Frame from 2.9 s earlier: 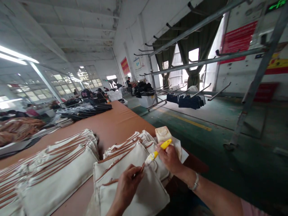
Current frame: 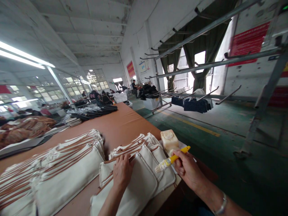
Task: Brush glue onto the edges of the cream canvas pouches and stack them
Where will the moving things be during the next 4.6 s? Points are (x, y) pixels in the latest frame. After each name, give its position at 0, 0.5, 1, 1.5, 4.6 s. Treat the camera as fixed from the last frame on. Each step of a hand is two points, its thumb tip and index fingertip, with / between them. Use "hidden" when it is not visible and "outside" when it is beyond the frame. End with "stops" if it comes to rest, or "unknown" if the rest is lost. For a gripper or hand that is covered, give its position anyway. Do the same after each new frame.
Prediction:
yellow-handled glue brush: (172, 159) (174, 160) (168, 155) (164, 158) hidden
cream canvas pouch with brown zipper: (127, 190) (127, 193) (135, 204) (139, 211) (77, 164)
left hand: (132, 161)/(131, 158) (137, 163)/(133, 163) (144, 173)/(143, 178) (147, 183)/(147, 189) (100, 151)/(100, 151)
right hand: (175, 151)/(175, 157) (177, 153)/(177, 159) (168, 146)/(170, 152) (162, 153)/(164, 158) unknown

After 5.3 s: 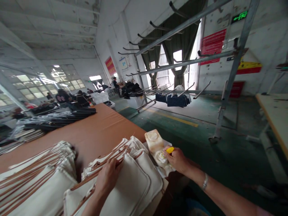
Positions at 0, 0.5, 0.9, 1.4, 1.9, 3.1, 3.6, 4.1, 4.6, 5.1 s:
yellow-handled glue brush: (167, 152) (166, 163) (171, 161) (158, 175) (160, 173) (177, 166) (211, 141) (190, 154) (156, 168) (140, 177)
cream canvas pouch with brown zipper: (119, 191) (116, 202) outside outside outside outside hidden outside outside outside
left hand: (120, 164)/(120, 166) (121, 172)/(123, 172) (120, 185)/(123, 187) (130, 200)/(132, 198) (129, 213)/(133, 205) (109, 206)/(109, 210) outside/(75, 197) outside (118, 189)/(118, 193) (126, 210)/(128, 212)
right hand: (164, 152)/(164, 155) (164, 164)/(162, 165) (170, 160)/(169, 161) (155, 168)/(156, 172) (157, 169)/(158, 174) (176, 155)/(177, 162) (214, 133)/(214, 139) (190, 145)/(191, 151) (157, 158)/(159, 167) (138, 170)/(143, 174)

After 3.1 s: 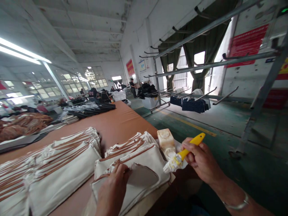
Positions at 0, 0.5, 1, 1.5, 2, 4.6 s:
yellow-handled glue brush: (184, 153) (219, 139) (198, 148) (166, 155) (153, 157) (172, 151)
cream canvas pouch with brown zipper: (128, 186) (135, 160) (124, 197) (124, 196) (132, 202) (79, 157)
left hand: (128, 171)/(128, 175) (89, 133)/(118, 149) (114, 185)/(107, 195) (133, 167)/(132, 170) (140, 177)/(141, 181) (109, 144)/(108, 143)
right hand: (185, 144)/(185, 151) (223, 132)/(222, 137) (199, 140)/(200, 146) (167, 147)/(169, 155) (152, 152)/(155, 156) (175, 143)/(175, 150)

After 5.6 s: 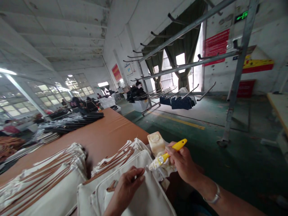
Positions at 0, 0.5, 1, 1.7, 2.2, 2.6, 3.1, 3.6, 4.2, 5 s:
yellow-handled glue brush: (167, 155) (158, 163) (158, 172) (172, 152) (184, 151) (178, 159) (179, 160) (177, 160) (154, 161) (155, 162)
cream canvas pouch with brown zipper: (142, 198) (139, 211) outside outside outside (128, 210) outside (121, 213) (126, 215) outside
left hand: (145, 175)/(145, 182) (146, 188)/(146, 196) (146, 212)/(147, 210) (135, 195)/(134, 194) (85, 185)/(89, 193) (132, 183)/(133, 180) (118, 204)/(118, 208) (129, 178)/(126, 180) (134, 185)/(132, 188) (138, 198)/(136, 204)
right hand: (167, 148)/(168, 156) (158, 156)/(159, 164) (155, 159)/(160, 167) (172, 145)/(174, 152) (184, 141)/(187, 149) (179, 147)/(180, 154) (180, 150)/(182, 157) (178, 151)/(180, 158) (154, 153)/(156, 160) (152, 156)/(153, 163)

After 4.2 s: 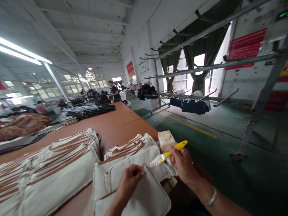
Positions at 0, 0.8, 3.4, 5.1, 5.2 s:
yellow-handled glue brush: (168, 154) (170, 155) (178, 156) (216, 161) (212, 160)
cream canvas pouch with brown zipper: (137, 197) (139, 205) (69, 171) (66, 179) (66, 179)
cream canvas pouch with brown zipper: (135, 162) (135, 162) (135, 162) hidden (136, 191)
left hand: (145, 172)/(142, 175) (150, 184)/(147, 189) (99, 147)/(96, 143) unknown
right hand: (169, 147)/(169, 154) (167, 149)/(167, 156) (181, 148)/(181, 154) (218, 151)/(218, 158) (213, 151)/(213, 157)

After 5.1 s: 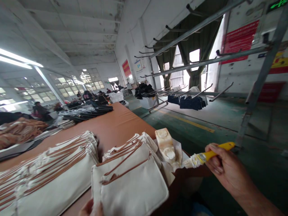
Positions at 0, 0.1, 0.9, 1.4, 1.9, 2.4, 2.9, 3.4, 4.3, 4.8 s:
yellow-handled glue brush: (208, 156) (204, 155) (202, 158) (201, 157) (177, 147) (175, 162) (156, 155) (153, 156) (158, 154) (203, 140)
cream canvas pouch with brown zipper: hidden (134, 190) (131, 184) (129, 182) (131, 177) (129, 184) (130, 191) (135, 193) (127, 203) (124, 162)
right hand: (210, 146)/(210, 153) (206, 146)/(206, 152) (204, 148)/(204, 156) (203, 148)/(203, 155) (175, 146)/(174, 149) (174, 163)/(171, 164) (154, 152)/(153, 155) (152, 154)/(152, 157) (155, 151)/(158, 158) (208, 130)/(205, 137)

